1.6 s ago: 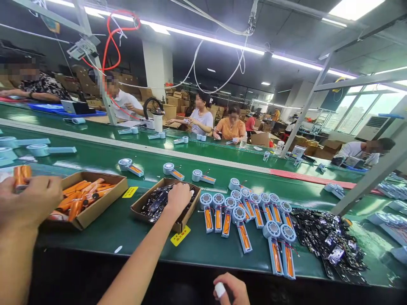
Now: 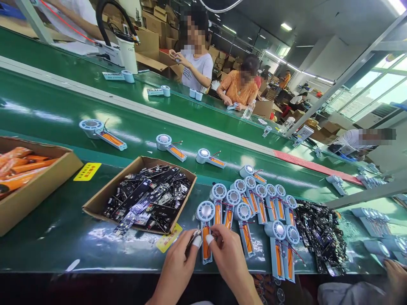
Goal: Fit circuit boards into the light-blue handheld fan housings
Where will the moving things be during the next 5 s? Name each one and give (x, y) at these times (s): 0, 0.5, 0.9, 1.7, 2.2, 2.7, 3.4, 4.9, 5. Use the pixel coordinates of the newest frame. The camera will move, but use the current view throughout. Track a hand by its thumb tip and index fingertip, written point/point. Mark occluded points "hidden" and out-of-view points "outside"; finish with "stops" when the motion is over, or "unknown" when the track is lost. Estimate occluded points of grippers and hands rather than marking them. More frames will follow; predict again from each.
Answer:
light-blue fan housing: (205, 228) (207, 228) (207, 232) (207, 233) (206, 231) (207, 233) (204, 236) stops
black circuit board: (191, 242) (194, 242) (193, 247) (193, 253) (194, 244) (196, 245) (189, 241) (187, 243) (187, 243)
left hand: (196, 241)/(203, 236) (203, 236)/(207, 233) (201, 240)/(206, 240) (192, 253)/(197, 248) (194, 245)/(201, 243) (191, 249)/(203, 246) (186, 247)/(192, 232) stops
right hand: (212, 238)/(208, 234) (212, 237)/(208, 224) (217, 241)/(214, 226) (208, 239)/(201, 239) (209, 240)/(201, 247) (207, 240)/(199, 238) (221, 244)/(210, 231) (204, 236)/(198, 237) (203, 236)/(198, 239)

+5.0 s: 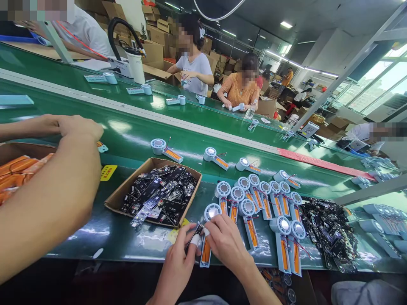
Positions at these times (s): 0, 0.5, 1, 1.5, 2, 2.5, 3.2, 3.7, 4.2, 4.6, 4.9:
black circuit board: (194, 236) (191, 241) (193, 245) (190, 249) (191, 244) (192, 240) (188, 246) (194, 248) (228, 262) (233, 259) (228, 260)
left hand: (194, 238)/(197, 227) (193, 240)/(202, 232) (192, 250)/(205, 240) (187, 258)/(193, 239) (192, 245)/(203, 232) (192, 242)/(196, 231) (195, 241)/(202, 234) (199, 246)/(205, 234) (216, 240)/(217, 233) (209, 238)/(209, 227) (211, 235)/(208, 223)
right hand: (209, 229)/(205, 232) (208, 229)/(200, 226) (209, 234)/(202, 230) (204, 234)/(201, 235) (214, 229)/(206, 225) (209, 232)/(201, 229) (209, 232)/(202, 230) (210, 231)/(205, 231) (214, 245)/(213, 244) (221, 236)/(220, 236) (225, 240)/(220, 233)

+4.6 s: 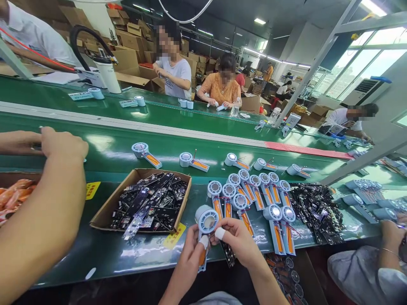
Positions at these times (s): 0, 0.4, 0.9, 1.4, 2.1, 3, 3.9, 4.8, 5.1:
light-blue fan housing: (205, 232) (205, 230) (207, 232) (202, 228) hidden (208, 233) (201, 228) (201, 214) (199, 214)
black circuit board: (228, 251) (222, 252) (229, 252) (228, 232) (221, 253) (221, 247) (203, 245) (203, 227) (191, 227)
left hand: (205, 236)/(205, 226) (206, 234)/(204, 223) (211, 239)/(205, 225) (202, 234)/(197, 224) unknown
right hand: (214, 232)/(214, 232) (218, 235)/(214, 230) (222, 232)/(220, 229) (223, 232)/(218, 220) (211, 236)/(218, 260) (217, 253)/(213, 235) (208, 262)/(203, 229) (199, 243)/(204, 214) (227, 227)/(222, 216)

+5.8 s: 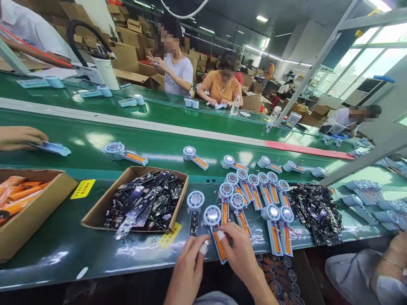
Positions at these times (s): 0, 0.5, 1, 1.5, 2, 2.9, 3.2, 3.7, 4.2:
light-blue fan housing: (216, 231) (217, 238) (216, 233) (214, 235) (212, 237) stops
black circuit board: (199, 252) (200, 253) (199, 244) (196, 244) (194, 244) (194, 246) (196, 249) (200, 244) (201, 243)
left hand: (204, 248)/(211, 238) (208, 248)/(210, 242) (207, 245)/(209, 236) (209, 239)/(209, 240) (208, 240)/(208, 239) (204, 247)/(202, 241) (206, 245)/(204, 254) (198, 249)/(203, 242) (194, 252)/(204, 242)
right hand: (223, 231)/(216, 232) (221, 234)/(218, 231) (219, 242)/(209, 239) (217, 242)/(204, 237) (215, 242)/(202, 236) (211, 243)/(203, 242) (211, 241)/(207, 242) (209, 240)/(207, 243) (210, 241)/(209, 245)

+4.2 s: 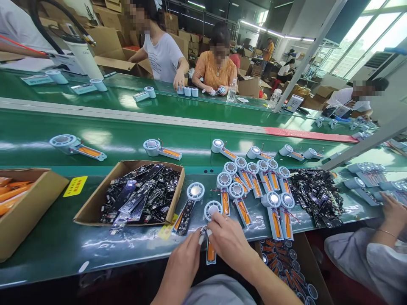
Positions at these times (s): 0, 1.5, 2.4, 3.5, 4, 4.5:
black circuit board: (202, 232) (195, 238) (195, 239) (194, 244) (195, 241) (199, 244)
left hand: (195, 241)/(204, 231) (194, 242)/(199, 226) (197, 247)/(199, 243) (193, 245)/(203, 235) (194, 244)/(201, 227) (196, 250)/(209, 230)
right hand: (211, 230)/(209, 234) (228, 227)/(217, 224) (211, 234)/(201, 235) (212, 231)/(202, 228) (226, 232)/(210, 227) (216, 230)/(214, 232)

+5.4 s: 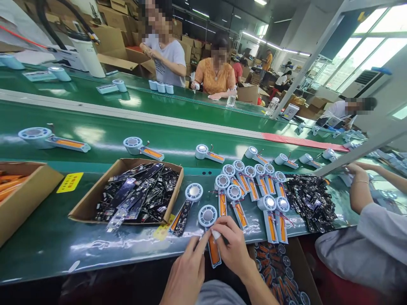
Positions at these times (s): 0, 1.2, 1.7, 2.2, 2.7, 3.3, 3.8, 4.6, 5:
light-blue fan housing: (211, 232) (210, 224) (209, 227) (209, 230) (209, 233) (208, 232) (200, 226) (204, 227) (208, 224)
black circuit board: hidden hidden hidden (196, 241) (195, 241) (219, 263) (222, 234) (213, 251) (219, 249)
left hand: (197, 252)/(211, 232) (138, 230)/(145, 214) (169, 236)/(178, 215) (197, 245)/(206, 238) (198, 238)/(200, 237) (210, 239)/(212, 233) (201, 233)/(197, 222) (197, 227)/(203, 217) (207, 232)/(206, 218)
right hand: (219, 230)/(209, 229) (210, 229)/(204, 223) unknown

